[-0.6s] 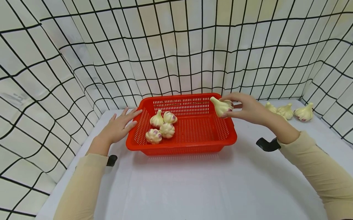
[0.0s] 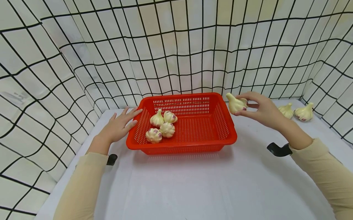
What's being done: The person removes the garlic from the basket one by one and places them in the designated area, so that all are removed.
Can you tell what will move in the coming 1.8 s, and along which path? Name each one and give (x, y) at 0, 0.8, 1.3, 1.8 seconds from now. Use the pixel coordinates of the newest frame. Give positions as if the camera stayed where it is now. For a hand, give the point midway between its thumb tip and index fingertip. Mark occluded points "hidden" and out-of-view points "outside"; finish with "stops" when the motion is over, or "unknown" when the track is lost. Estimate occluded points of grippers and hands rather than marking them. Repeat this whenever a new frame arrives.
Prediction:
white garlic bulb: (237, 105) (256, 105) (271, 105) (283, 105)
right hand: (226, 107) (246, 107) (259, 106) (270, 106)

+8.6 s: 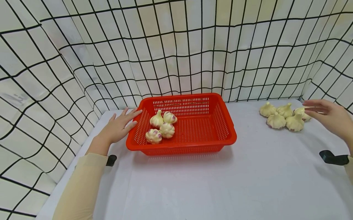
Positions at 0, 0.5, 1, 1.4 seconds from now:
right hand: (293, 107) (273, 104) (244, 100) (223, 95)

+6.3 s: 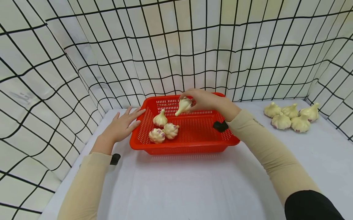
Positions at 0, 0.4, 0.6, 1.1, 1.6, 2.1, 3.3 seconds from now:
white garlic bulb: (185, 105) (189, 105) (192, 105) (201, 100) (214, 101) (227, 101) (264, 105)

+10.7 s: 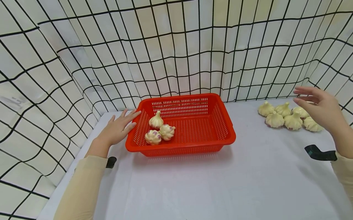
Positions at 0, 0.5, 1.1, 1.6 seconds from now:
right hand: (283, 94) (257, 98) (223, 107) (199, 113)

